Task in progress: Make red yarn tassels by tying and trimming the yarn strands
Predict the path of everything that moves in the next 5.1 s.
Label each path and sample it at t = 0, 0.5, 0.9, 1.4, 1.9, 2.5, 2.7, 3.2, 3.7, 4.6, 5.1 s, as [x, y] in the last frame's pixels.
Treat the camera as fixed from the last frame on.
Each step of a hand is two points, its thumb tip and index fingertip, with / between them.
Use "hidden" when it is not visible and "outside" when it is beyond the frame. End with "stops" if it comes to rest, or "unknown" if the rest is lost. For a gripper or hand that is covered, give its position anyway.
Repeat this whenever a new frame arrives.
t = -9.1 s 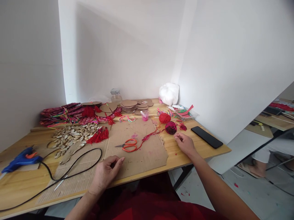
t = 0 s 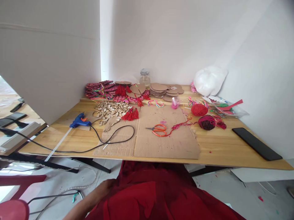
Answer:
orange-handled scissors: [158, 130] [158, 130] [158, 126] [152, 110] stops
magenta and black yarn ball: [207, 122] [207, 122] [207, 122] [207, 122] [207, 122] [207, 121] [207, 123] [219, 125] [218, 122] stops
red yarn strand: [176, 126] [176, 126] [176, 126] [174, 127] [176, 126] [173, 117] [175, 117] [173, 115] [175, 120] [168, 116] [167, 120]

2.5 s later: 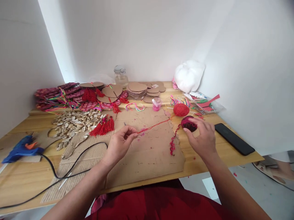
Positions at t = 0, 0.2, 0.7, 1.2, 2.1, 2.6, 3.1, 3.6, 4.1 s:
magenta and black yarn ball: [189, 123] [189, 123] [201, 124] stops
red yarn strand: [153, 126] [154, 126] [150, 125] [152, 134] [145, 127] [145, 131] [142, 131] stops
left hand: [137, 134]/[136, 134] [138, 134]/[136, 132] [132, 132]/[129, 132] [145, 141]/[139, 138] [145, 128]/[143, 123] [146, 131]/[145, 129] [143, 129]/[142, 132] [138, 125]/[141, 130] [141, 126]/[144, 127]
right hand: [185, 127]/[189, 119] [183, 127]/[196, 115] [195, 126]/[206, 115] [154, 148]/[146, 128] [146, 125]/[146, 124] [144, 129]/[143, 126] [142, 131]/[143, 133] [144, 129]/[147, 132] [147, 130]/[145, 130]

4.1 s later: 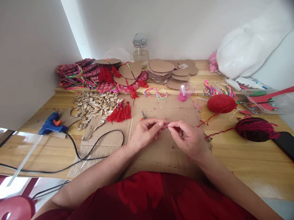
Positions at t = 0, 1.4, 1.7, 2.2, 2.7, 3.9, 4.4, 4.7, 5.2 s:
left hand: [166, 123]/[167, 122] [162, 121]/[164, 119] [168, 128]/[167, 124] [167, 128]/[166, 124] [164, 123]/[166, 123] [164, 123]/[163, 120] [162, 119]/[160, 129] [166, 124]/[166, 122] [167, 124]/[166, 128]
right hand: [172, 128]/[169, 127] [172, 127]/[168, 128] [170, 129]/[165, 131] [171, 128]/[167, 130] [170, 129]/[166, 130] [171, 128]/[167, 132] stops

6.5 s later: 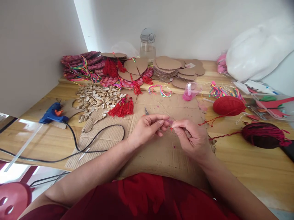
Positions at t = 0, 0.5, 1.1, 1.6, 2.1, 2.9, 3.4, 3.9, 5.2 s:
red yarn strand: [170, 127] [170, 129] [168, 129] [170, 126] [172, 129] [170, 129] [170, 131] [169, 132] [168, 134]
left hand: [168, 120]/[169, 119] [171, 129]/[173, 123] [167, 129]/[174, 120] [167, 119]/[165, 128] [171, 132]/[173, 126] [168, 124]/[167, 129] [170, 132]/[173, 130] [167, 132]/[169, 134] [169, 131]/[168, 137]
right hand: [177, 127]/[172, 128] [175, 128]/[170, 128] [170, 130]/[167, 130] [177, 125]/[179, 129] [174, 128]/[174, 132] [172, 130]/[173, 132] [171, 131]/[172, 134] [171, 132]/[172, 134] [172, 134]/[172, 137]

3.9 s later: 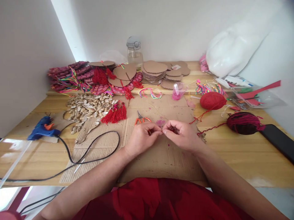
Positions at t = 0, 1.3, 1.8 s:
left hand: [160, 132]/[162, 134] [161, 131]/[162, 136] [166, 138]/[161, 139]

